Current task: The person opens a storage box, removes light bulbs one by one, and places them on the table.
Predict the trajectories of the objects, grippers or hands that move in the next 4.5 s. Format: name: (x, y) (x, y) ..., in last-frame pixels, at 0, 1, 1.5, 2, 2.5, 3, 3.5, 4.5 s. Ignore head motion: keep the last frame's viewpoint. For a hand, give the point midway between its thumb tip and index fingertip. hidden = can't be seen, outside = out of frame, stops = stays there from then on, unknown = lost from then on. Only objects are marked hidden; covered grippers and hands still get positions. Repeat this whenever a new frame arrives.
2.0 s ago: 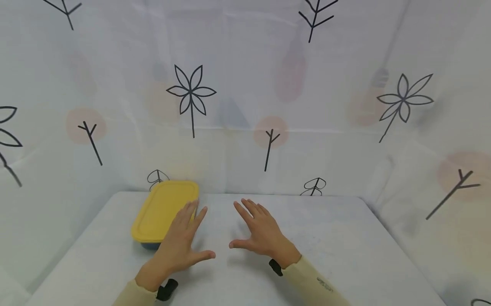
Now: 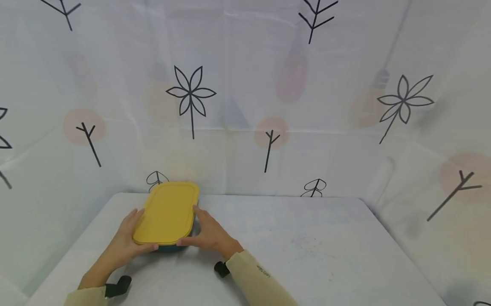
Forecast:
yellow plastic lid: (166, 213) (166, 214) (171, 214) (183, 213) (195, 213) (209, 213) (222, 213) (238, 214)
dark teal storage box: (170, 247) (170, 249) (173, 249) (186, 249) (199, 249) (214, 248) (225, 249) (242, 250)
left hand: (156, 226) (152, 228) (157, 228) (170, 228) (184, 230) (198, 229) (210, 229) (227, 229)

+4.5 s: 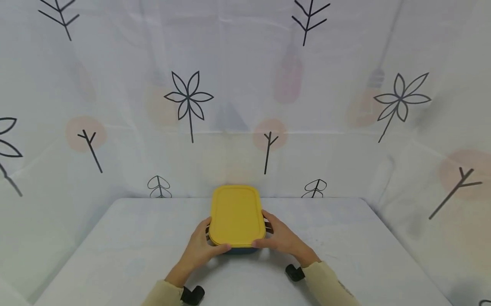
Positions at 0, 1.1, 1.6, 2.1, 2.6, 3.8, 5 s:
yellow plastic lid: (237, 216) (238, 216) (238, 216) (238, 216) (238, 213) (223, 207) (193, 209)
dark teal storage box: (240, 251) (241, 250) (241, 250) (239, 220) stops
left hand: (226, 231) (229, 231) (229, 231) (229, 231) (229, 230) (213, 225) (180, 228)
right hand: (262, 226) (261, 227) (262, 227) (262, 227) (262, 226) (246, 219) (213, 222)

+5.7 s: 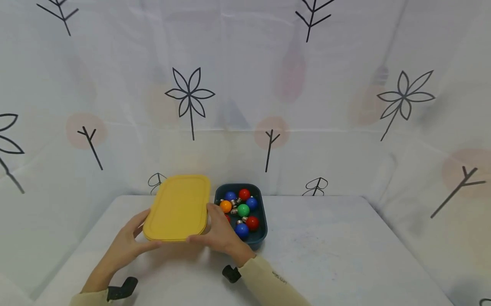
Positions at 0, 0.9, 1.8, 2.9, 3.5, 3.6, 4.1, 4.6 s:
yellow plastic lid: (178, 208) (165, 210) (164, 219) (165, 224) stops
left hand: (163, 226) (148, 227) (147, 235) (148, 242) (148, 240) (149, 240) (158, 233) (184, 234)
right hand: (200, 220) (183, 222) (182, 230) (183, 235) (187, 234) (186, 234) (187, 228) (210, 219)

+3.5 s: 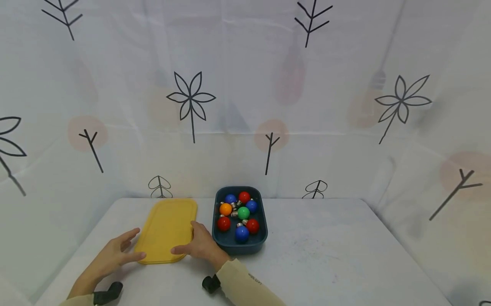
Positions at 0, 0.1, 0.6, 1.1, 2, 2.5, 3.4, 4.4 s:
left hand: (149, 243) (149, 242) (159, 235) (185, 237) (221, 234) (227, 230) stops
right hand: (187, 236) (187, 236) (188, 230) (210, 221) (238, 219) (241, 226) (237, 233) (237, 230)

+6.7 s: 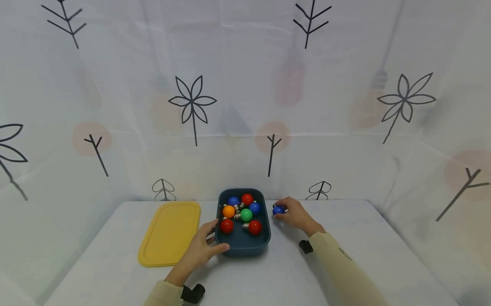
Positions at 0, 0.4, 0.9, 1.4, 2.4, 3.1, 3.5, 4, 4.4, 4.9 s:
blue light bulb: (278, 210) (278, 212) (281, 211) (288, 210) stops
red light bulb: (255, 227) (255, 227) (255, 227) (255, 227) (255, 227) (253, 227) (250, 230) (249, 230) (250, 224) (263, 207)
right hand: (282, 212) (282, 214) (282, 211) (280, 206) (259, 219) (254, 231) (253, 234) (252, 234) (252, 229) (265, 210)

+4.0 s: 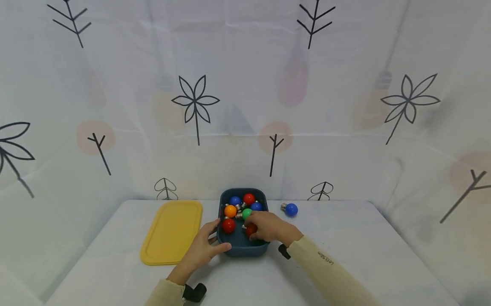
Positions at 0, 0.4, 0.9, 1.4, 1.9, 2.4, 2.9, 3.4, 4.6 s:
red light bulb: (251, 229) (252, 224) (265, 207) (285, 199) (297, 199) (303, 203) (304, 208) (304, 210) (309, 209)
right hand: (253, 234) (254, 229) (267, 210) (286, 202) (300, 200) (306, 205) (308, 209) (307, 212) (310, 208)

